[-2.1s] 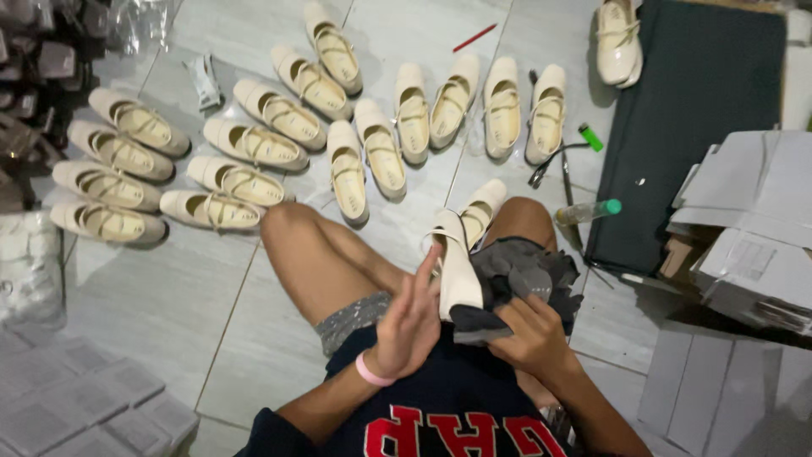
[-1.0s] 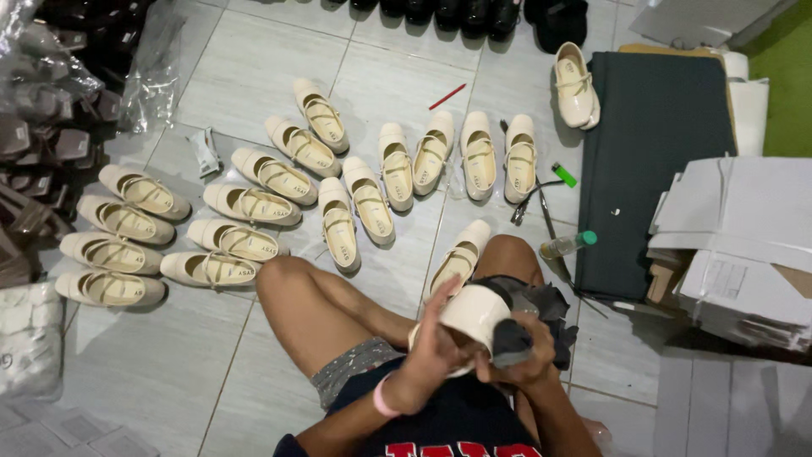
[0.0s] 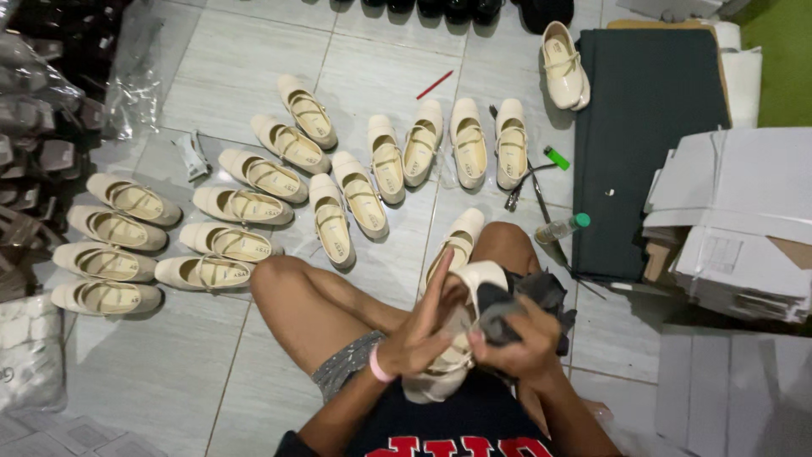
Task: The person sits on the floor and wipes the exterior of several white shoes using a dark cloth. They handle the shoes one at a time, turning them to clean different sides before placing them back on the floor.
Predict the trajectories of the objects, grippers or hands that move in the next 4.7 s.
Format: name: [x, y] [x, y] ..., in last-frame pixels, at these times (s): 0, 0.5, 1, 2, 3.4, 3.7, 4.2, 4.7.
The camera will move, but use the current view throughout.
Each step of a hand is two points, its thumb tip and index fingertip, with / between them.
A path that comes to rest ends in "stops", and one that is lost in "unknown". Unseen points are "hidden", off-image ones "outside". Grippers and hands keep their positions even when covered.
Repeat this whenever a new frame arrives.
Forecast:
cream Mary Jane shoe: [457, 330] [446, 321] [476, 319] stops
dark grey cloth: [528, 310] [519, 301] [528, 304] [533, 319] [542, 300] [543, 301] [542, 300] [536, 312]
left hand: [438, 326]/[448, 252] [404, 276]/[452, 260] [455, 265]/[489, 260] [499, 333]/[492, 264] stops
right hand: [469, 329]/[488, 308] [489, 279]/[483, 284] [516, 287]/[506, 282] [553, 301]/[551, 296] [508, 308]/[517, 291] [508, 312]/[510, 292] [507, 313]/[510, 292] [523, 309]/[532, 297]

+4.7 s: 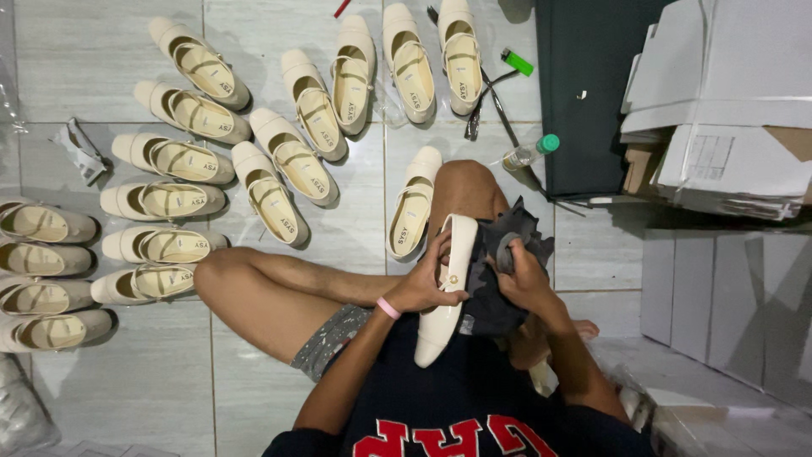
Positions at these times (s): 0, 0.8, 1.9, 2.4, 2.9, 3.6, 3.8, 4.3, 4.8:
cream Mary Jane shoe: [445, 291] [442, 288] [438, 284] [423, 301] [430, 301] [440, 281] stops
dark grey cloth: [505, 264] [501, 275] [510, 246] [509, 237] [516, 240] [513, 253] [514, 249] [505, 246] [505, 246]
clear bottle with green cap: [529, 152] [529, 152] [524, 167] [558, 166] [595, 169] [537, 170] stops
left hand: [465, 299]/[453, 227] [460, 292]/[449, 227] [444, 320]/[426, 230] [431, 337]/[405, 236] [437, 333]/[424, 238] [453, 296]/[464, 231] [454, 295]/[469, 232] [461, 293]/[469, 240] [466, 300]/[472, 237]
right hand: [491, 262]/[500, 248] [485, 253]/[483, 240] [527, 157]/[548, 165] [602, 148]/[584, 150] [602, 151]/[576, 137] [556, 185]/[561, 182] [501, 267]/[507, 260] [492, 283]/[477, 271] [498, 275]/[483, 263]

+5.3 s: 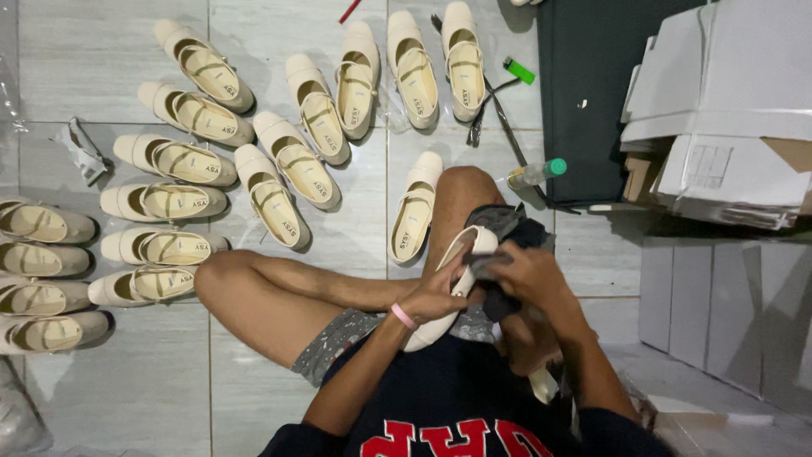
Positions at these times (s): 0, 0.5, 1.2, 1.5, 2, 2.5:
cream Mary Jane shoe: [452, 287] [453, 290] [460, 286] [463, 294] [460, 301] [459, 311]
dark grey cloth: [507, 251] [511, 250] [521, 268] [518, 267] [516, 250] [517, 257]
left hand: [466, 307]/[473, 242] [464, 309]/[476, 248] [480, 320]/[467, 258] [483, 321]/[470, 263] [480, 307]/[468, 250] [477, 310]/[470, 257]
right hand: [498, 283]/[486, 273] [501, 293]/[488, 285] [482, 318]/[489, 313] [479, 302]/[486, 300] [478, 282]/[483, 288] [475, 294]/[479, 294]

